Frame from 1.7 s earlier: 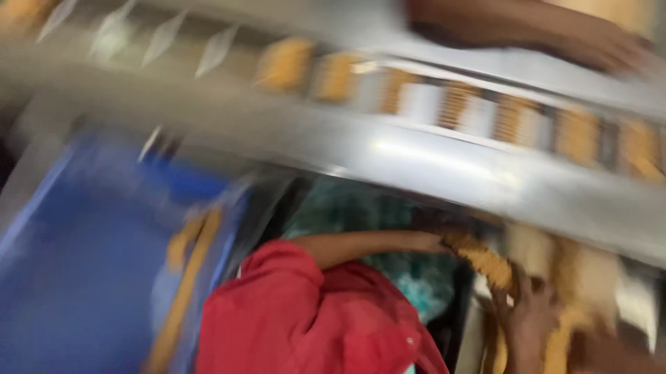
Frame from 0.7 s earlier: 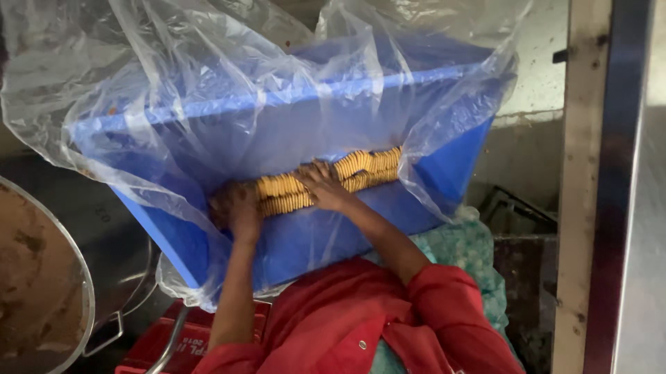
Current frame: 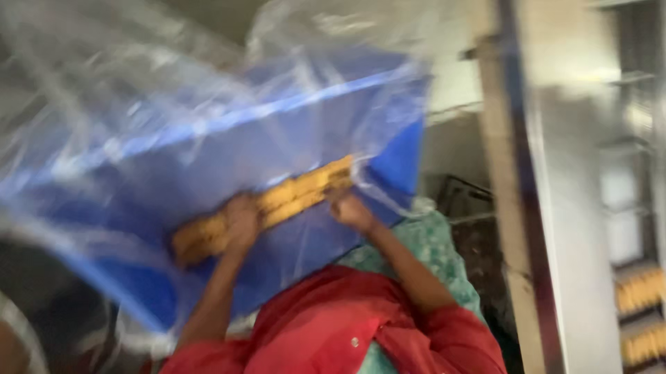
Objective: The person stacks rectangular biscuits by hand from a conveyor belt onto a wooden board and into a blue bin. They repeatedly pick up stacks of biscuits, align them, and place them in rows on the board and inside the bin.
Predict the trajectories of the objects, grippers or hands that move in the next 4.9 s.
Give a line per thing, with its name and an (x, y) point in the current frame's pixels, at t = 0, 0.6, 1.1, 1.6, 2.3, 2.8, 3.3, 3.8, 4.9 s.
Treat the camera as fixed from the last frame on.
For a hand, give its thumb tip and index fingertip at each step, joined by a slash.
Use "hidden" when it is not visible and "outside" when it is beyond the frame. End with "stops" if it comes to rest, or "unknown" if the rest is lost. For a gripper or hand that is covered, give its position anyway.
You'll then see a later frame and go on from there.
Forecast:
long stack of biscuits: hidden outside outside outside outside outside (432, 245) (296, 207) hidden
left hand: (262, 211)/(260, 200) outside outside outside outside outside (401, 237)/(418, 209) (277, 225)/(271, 204) outside
right hand: (335, 205)/(322, 189) outside outside outside outside outside (430, 266)/(451, 245) (314, 210)/(304, 187) outside

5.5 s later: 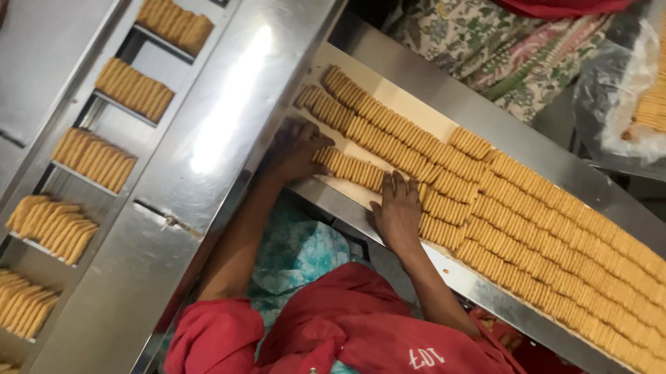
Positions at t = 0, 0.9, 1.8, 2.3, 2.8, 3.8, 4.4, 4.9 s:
long stack of biscuits: (352, 169) outside outside outside outside outside hidden hidden
left hand: (325, 176)/(330, 145) outside outside outside outside outside (215, 327)/(205, 321) (350, 187)/(323, 159)
right hand: (373, 203)/(390, 172) outside outside outside outside outside (255, 297)/(230, 292) (396, 246)/(431, 214)

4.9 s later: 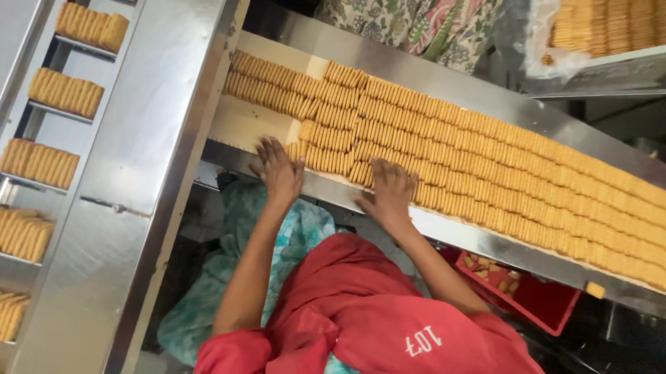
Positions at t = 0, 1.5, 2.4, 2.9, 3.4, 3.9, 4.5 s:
small stack of biscuits: (328, 161) (302, 163) outside hidden hidden hidden hidden
small stack of biscuits: hidden hidden hidden hidden (297, 142) (274, 142) (250, 267)
left hand: (303, 157)/(272, 137) (299, 171)/(284, 137) outside (265, 191)/(256, 168) (275, 139)/(274, 130) (268, 148)/(262, 132) (238, 255)/(238, 248)
right hand: (355, 197)/(376, 160) (306, 177)/(301, 148) (97, 307)/(78, 306) (269, 133)/(254, 130) (317, 157)/(319, 133) (282, 160)/(270, 129) (269, 110)/(265, 83)

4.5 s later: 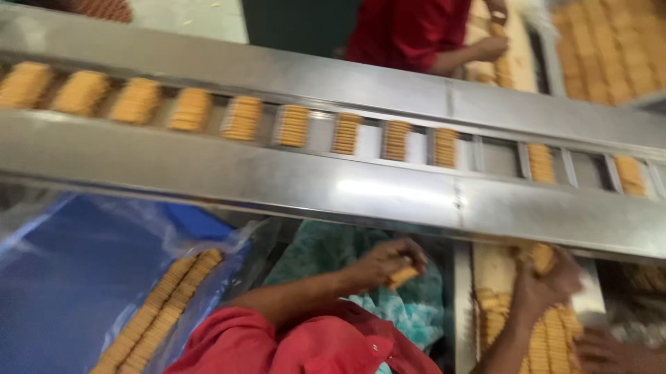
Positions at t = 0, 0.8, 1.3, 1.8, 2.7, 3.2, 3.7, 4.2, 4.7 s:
small stack of biscuits: (402, 275) (193, 151) (203, 166) hidden hidden hidden hidden hidden hidden
small stack of biscuits: (539, 257) (131, 78) (179, 116) hidden hidden hidden hidden hidden hidden
small stack of biscuits: hidden hidden hidden hidden (479, 311) (467, 290) (487, 297) (263, 125) (330, 144)
left hand: (410, 262)/(418, 261) (197, 149)/(176, 135) (200, 162)/(183, 152) (408, 275)/(424, 275) (476, 275)/(483, 279) (464, 283)/(467, 272) (487, 310)/(495, 284) (289, 151)/(294, 125) (359, 151)/(372, 135)
right hand: (525, 257)/(553, 250) (134, 96)/(102, 75) (167, 100)/(162, 97) (445, 277)/(456, 264) (469, 344)/(500, 345) (461, 314)/(485, 297) (479, 302)/(505, 287) (334, 161)/(324, 138) (374, 197)/(380, 195)

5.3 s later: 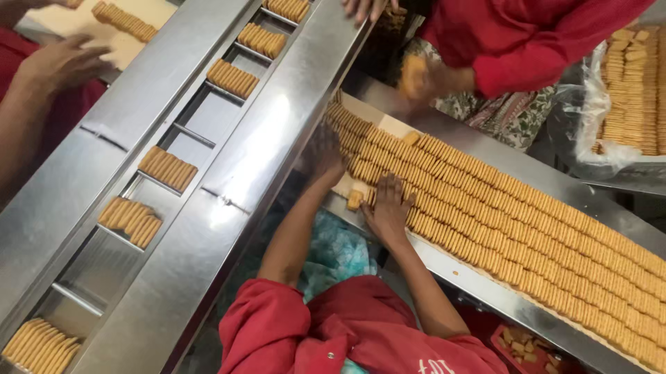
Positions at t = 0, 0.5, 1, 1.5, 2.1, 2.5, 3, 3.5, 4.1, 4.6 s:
small stack of biscuits: (364, 170) (340, 165) (322, 164) (257, 290) (57, 373) hidden hidden hidden hidden hidden
small stack of biscuits: hidden hidden hidden (248, 161) (62, 352) hidden hidden hidden hidden hidden
small stack of biscuits: hidden hidden hidden hidden hidden (349, 179) (349, 179) (345, 188) (195, 271) (119, 264)
left hand: (350, 156)/(336, 128) (324, 166)/(316, 152) (321, 180)/(314, 156) (270, 294)/(249, 286) (91, 368)/(59, 362) (271, 284)/(249, 254) (322, 181)/(320, 162) (327, 181)/(327, 174) (209, 284)/(173, 274) (143, 265)/(126, 248)
right hand: (362, 200)/(385, 175) (350, 187)/(363, 164) (327, 179)/(330, 155) (249, 179)/(234, 164) outside (331, 217)/(346, 184) (382, 211)/(397, 187) (359, 211)/(360, 181) (230, 265)/(199, 267) (100, 248)/(102, 240)

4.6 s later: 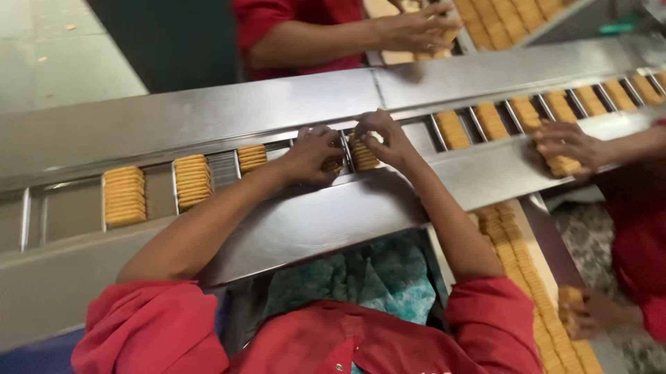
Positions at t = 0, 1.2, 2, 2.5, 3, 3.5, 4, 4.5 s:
small stack of biscuits: hidden (456, 253) (475, 234) (194, 173) hidden hidden hidden hidden
small stack of biscuits: hidden hidden hidden hidden hidden (469, 269) (467, 262) (464, 248)
left hand: (335, 176)/(340, 157) (445, 233)/(458, 229) (461, 247)/(466, 223) (211, 193)/(211, 170) (341, 230)/(352, 196) (443, 255)/(453, 232) (460, 251)/(466, 238) (469, 264)/(469, 236)
right hand: (357, 145)/(356, 142) (458, 270)/(482, 260) (476, 251)/(485, 223) (333, 140)/(326, 134) (526, 276)/(549, 267) (476, 307)/(507, 301) (464, 288)/(488, 267) (463, 267)/(482, 244)

